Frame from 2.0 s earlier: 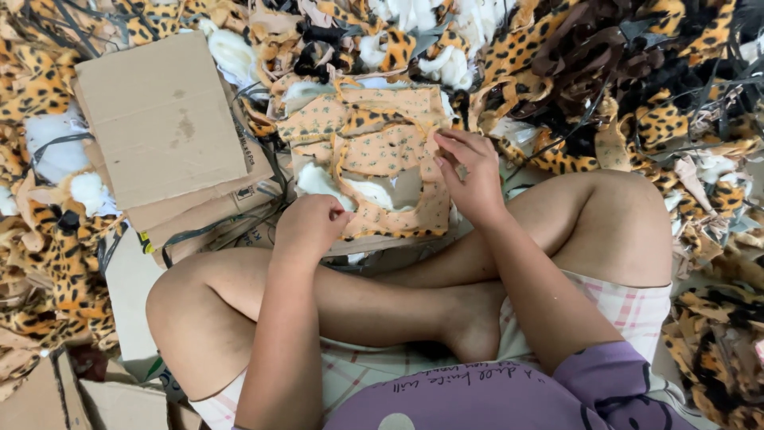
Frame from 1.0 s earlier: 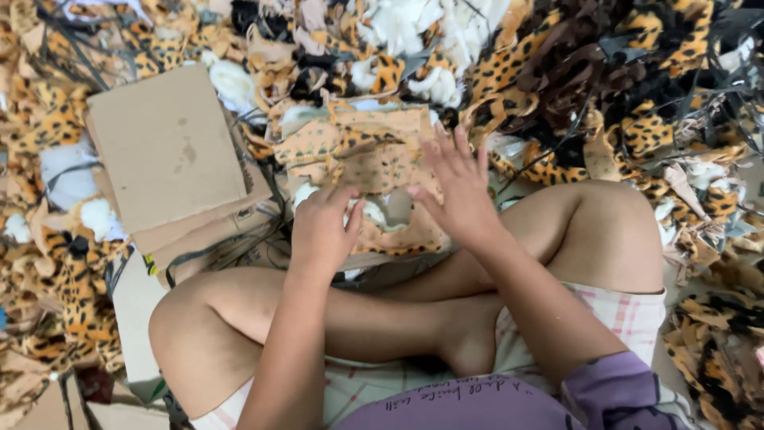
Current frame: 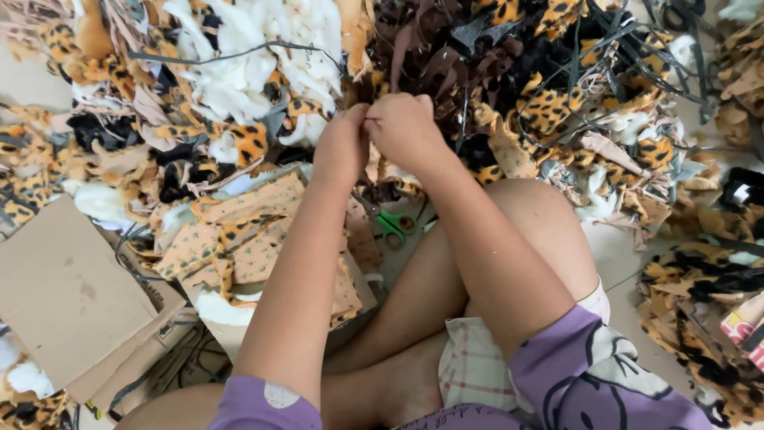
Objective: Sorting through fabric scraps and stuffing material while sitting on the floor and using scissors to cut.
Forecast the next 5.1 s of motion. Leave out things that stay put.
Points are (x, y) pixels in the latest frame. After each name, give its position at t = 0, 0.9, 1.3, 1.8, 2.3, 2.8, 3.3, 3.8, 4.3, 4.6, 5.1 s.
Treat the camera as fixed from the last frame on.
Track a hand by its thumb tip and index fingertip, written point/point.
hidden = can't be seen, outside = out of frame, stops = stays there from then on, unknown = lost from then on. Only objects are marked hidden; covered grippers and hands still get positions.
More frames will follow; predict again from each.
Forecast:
L-shaped leopard-print fabric scrap: hidden (347, 225) (256, 263) (260, 345) (254, 308) (245, 311) (264, 326) (270, 324) (278, 323) (280, 320) (273, 332)
left hand: (361, 129)/(374, 115) (319, 273)/(319, 237) (264, 351)/(216, 307) (209, 419)/(170, 377) (180, 337)/(183, 316) (178, 348)/(170, 324) (220, 347)/(212, 334) (232, 348)/(223, 339) (229, 343)/(218, 336) (233, 339)/(225, 325) (191, 328)/(156, 307)
right hand: (373, 116)/(378, 140) (330, 162)/(344, 166) (267, 321)/(243, 283) (225, 374)/(195, 378) (238, 316)/(241, 312) (255, 347)/(238, 321) (270, 347)/(264, 349) (287, 344)/(277, 347) (303, 351)/(315, 335) (300, 342)/(312, 337) (297, 331)/(296, 316)

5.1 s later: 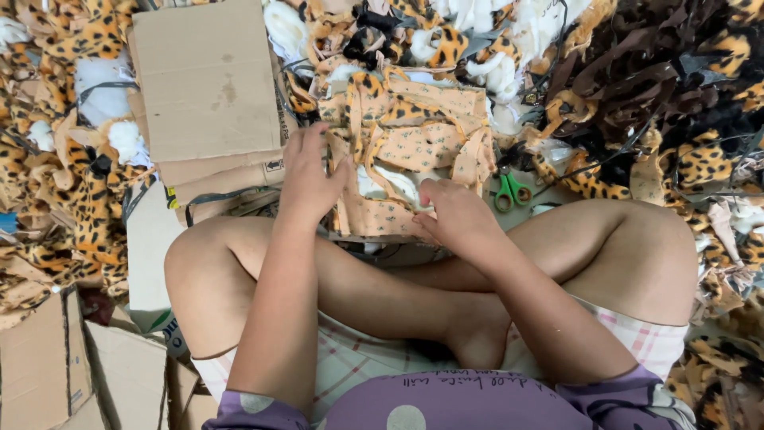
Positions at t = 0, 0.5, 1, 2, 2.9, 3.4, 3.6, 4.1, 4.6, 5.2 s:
green-handled scissors: (509, 188) (509, 188) (509, 188) (509, 188) (509, 188) (509, 188) (509, 188) (529, 169) (553, 146) (577, 144)
long white fluffy stuffing strip: (503, 32) (503, 32) (503, 32) (503, 32) (545, 10) (568, 35) (542, 49) (608, 4) (569, 21) (554, 43)
L-shaped leopard-print fabric scrap: (369, 217) (430, 173) stops
left hand: (347, 161)/(330, 126) (366, 107)/(372, 84) (404, 139)/(385, 84) (438, 118)/(419, 63) (538, 24)/(536, 42) (544, 77)/(545, 80) (533, 66)/(540, 71) outside outside (552, 23)/(560, 11)
right hand: (421, 219)/(428, 205) (423, 201)/(434, 187) (432, 152)/(457, 113) (485, 107)/(503, 70) (565, 61)/(553, 50) (620, 48)/(609, 45) (634, 74)/(623, 80) (522, 194)/(512, 201) (542, 161)/(550, 162) (486, 163)/(493, 165)

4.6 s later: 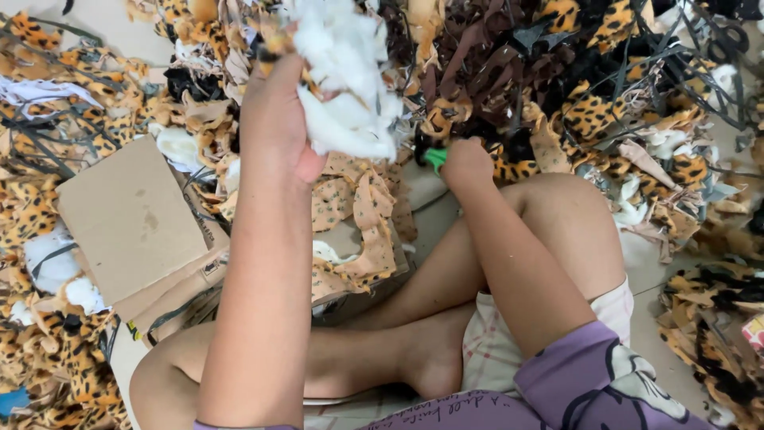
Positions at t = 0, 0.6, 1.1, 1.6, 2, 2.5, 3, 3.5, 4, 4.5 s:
green-handled scissors: (436, 156) (437, 156) (437, 156) (437, 156) (437, 156) (437, 156) (437, 156) (437, 156) (429, 154) (436, 130)
long white fluffy stuffing strip: (346, 78) (360, 90) (356, 92) (357, 95) (360, 98) (386, 91) (404, 113) (391, 125) (389, 129) (398, 129)
wide tan spotted fabric scrap: (402, 215) (402, 215) (407, 210) (413, 189) (422, 153) (446, 105) (455, 108) (432, 167) stops
left hand: (317, 55)/(322, 60) (338, 82)/(335, 72) (331, 82)/(329, 76) (332, 83)/(329, 82) (335, 83)/(330, 75) (373, 102)/(380, 78) (421, 173)/(433, 155) (384, 189)/(397, 182) (403, 166)/(385, 171) (421, 183)/(413, 176)
right hand: (447, 166)/(456, 162) (400, 186)/(405, 187) (407, 181)/(405, 179) (421, 161)/(420, 156) (429, 142)/(434, 149) (453, 88)/(447, 96) (459, 113)/(470, 117) (443, 152)/(442, 153) (457, 152)/(458, 157) (451, 160)/(463, 147)

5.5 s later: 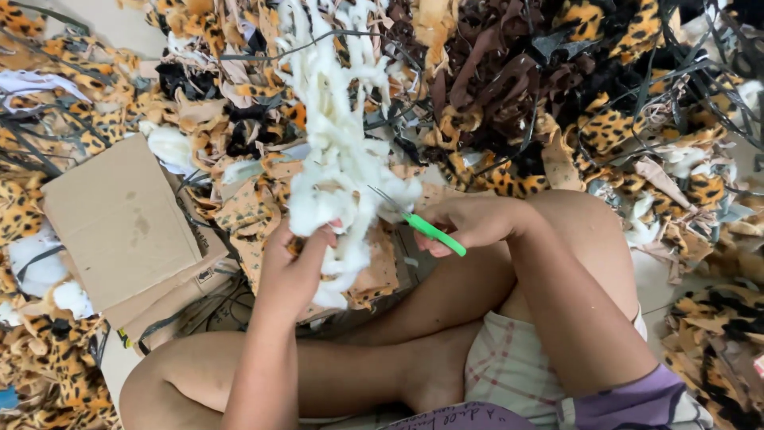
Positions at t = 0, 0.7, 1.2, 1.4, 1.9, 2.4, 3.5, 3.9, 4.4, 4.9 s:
green-handled scissors: (418, 222) (385, 192) (388, 237) (380, 231) (374, 220) (367, 228) (348, 231) (332, 232) (273, 254) (247, 261)
long white fluffy stuffing strip: (340, 167) (352, 170) (341, 173) (341, 174) (333, 176) (334, 175) (342, 174) (340, 172) (325, 172) (315, 171)
left hand: (328, 222)/(336, 236) (359, 223)/(367, 253) (325, 215)/(342, 222) (331, 222)/(344, 231) (320, 225)/(336, 222) (309, 208)/(325, 205) (337, 222)/(346, 214) (339, 228)/(349, 210) (339, 244)/(355, 222) (331, 230)/(347, 257)
right hand: (428, 249)/(428, 245) (423, 209)/(406, 227) (413, 272)/(411, 263) (406, 259)/(400, 260) (407, 250)/(417, 238) (409, 257)/(408, 252) (397, 255)/(406, 241) (393, 253)/(404, 244) (401, 256)/(391, 256) (382, 258)/(382, 250)

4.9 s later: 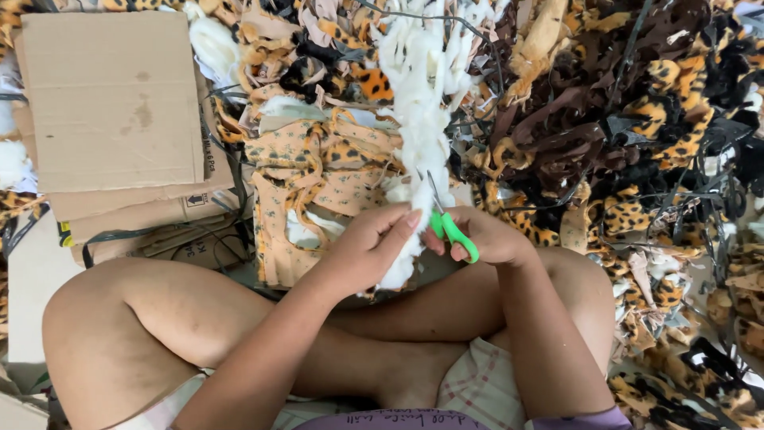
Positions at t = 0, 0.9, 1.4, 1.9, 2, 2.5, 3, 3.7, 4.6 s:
green-handled scissors: (444, 222) (459, 211) (432, 253) (429, 229) (427, 229) (420, 235) stops
long white fluffy stuffing strip: (423, 149) (410, 159) (405, 160) (398, 162) (398, 161) (398, 156) (395, 154) (399, 154) (395, 159)
left hand: (414, 213)/(415, 245) (386, 228)/(354, 201) (376, 238)/(362, 215) (384, 224)/(379, 208) (398, 226)/(386, 215) (391, 207)/(386, 223) (385, 210)/(381, 222) (388, 209)/(390, 215) (389, 227)/(393, 229)
right hand: (448, 259)/(433, 249) (478, 244)/(447, 242) (432, 291)/(438, 278) (431, 264)/(442, 256) (428, 264)/(441, 256) (428, 271)/(423, 264) (420, 266)/(425, 263) (427, 269)/(410, 260) (422, 260)/(418, 252)

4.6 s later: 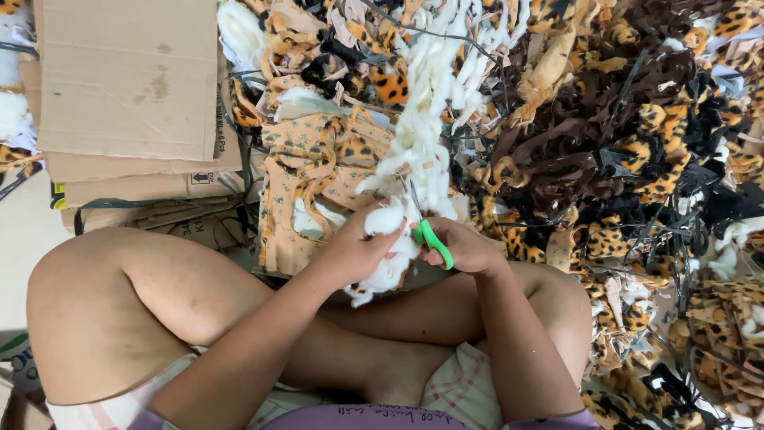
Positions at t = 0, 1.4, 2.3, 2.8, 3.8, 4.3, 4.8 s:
green-handled scissors: (425, 231) (535, 162) (487, 222) (467, 202) (454, 185) (451, 181) (448, 177)
long white fluffy stuffing strip: (417, 158) (430, 157) (428, 170) (419, 178) (423, 181) (427, 184) (427, 191)
left hand: (404, 222)/(406, 225) (454, 105)/(403, 93) (430, 208)/(387, 167) (388, 204)/(389, 181) (397, 218)/(406, 199) (404, 216)/(415, 194) (406, 218)/(420, 197)
right hand: (427, 259)/(420, 252) (524, 174)/(501, 187) (483, 253)/(475, 251) (461, 228)/(461, 232) (449, 210)/(449, 207) (447, 208)/(451, 204) (444, 202)/(450, 203)

